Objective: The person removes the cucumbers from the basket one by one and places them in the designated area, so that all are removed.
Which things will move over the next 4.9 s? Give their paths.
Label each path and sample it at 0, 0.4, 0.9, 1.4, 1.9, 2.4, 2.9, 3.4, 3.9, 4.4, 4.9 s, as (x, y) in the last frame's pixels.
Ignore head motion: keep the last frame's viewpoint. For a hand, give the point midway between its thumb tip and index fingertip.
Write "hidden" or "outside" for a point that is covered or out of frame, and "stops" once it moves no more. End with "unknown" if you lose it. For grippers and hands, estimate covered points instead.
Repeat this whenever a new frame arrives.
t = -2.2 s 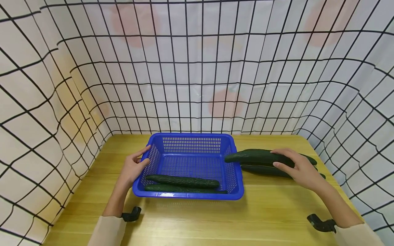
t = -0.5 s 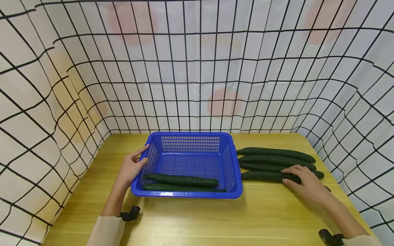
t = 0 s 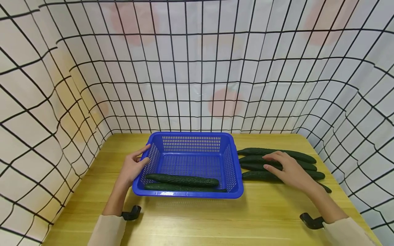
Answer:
dark green cucumber: (183, 180) (183, 180) (183, 180) (183, 180) (183, 180) (182, 180) (184, 180) (184, 169) (190, 160) (216, 158) (246, 162)
right hand: (266, 162) (247, 157) (220, 158) (198, 166) (188, 171) (188, 180) (190, 180) (191, 170) (196, 161) (220, 159) (249, 162)

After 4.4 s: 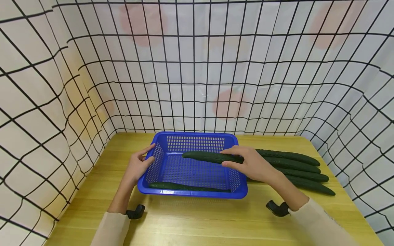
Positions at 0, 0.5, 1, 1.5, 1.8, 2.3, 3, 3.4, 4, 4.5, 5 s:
dark green cucumber: (220, 159) (251, 163) (277, 166) (287, 177) (290, 184) (288, 186) stops
right hand: (224, 159) (253, 163) (278, 167) (293, 177) (291, 184) (283, 186) (280, 185) (266, 170) (228, 163) (205, 166) (189, 174)

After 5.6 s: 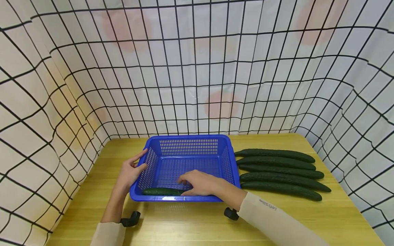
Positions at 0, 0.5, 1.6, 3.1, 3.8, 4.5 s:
tapered green cucumber: (182, 193) (184, 193) (189, 180) (258, 166) (289, 189) (287, 196)
right hand: (182, 190) (186, 194) (185, 182) (254, 165) (284, 187) (279, 194)

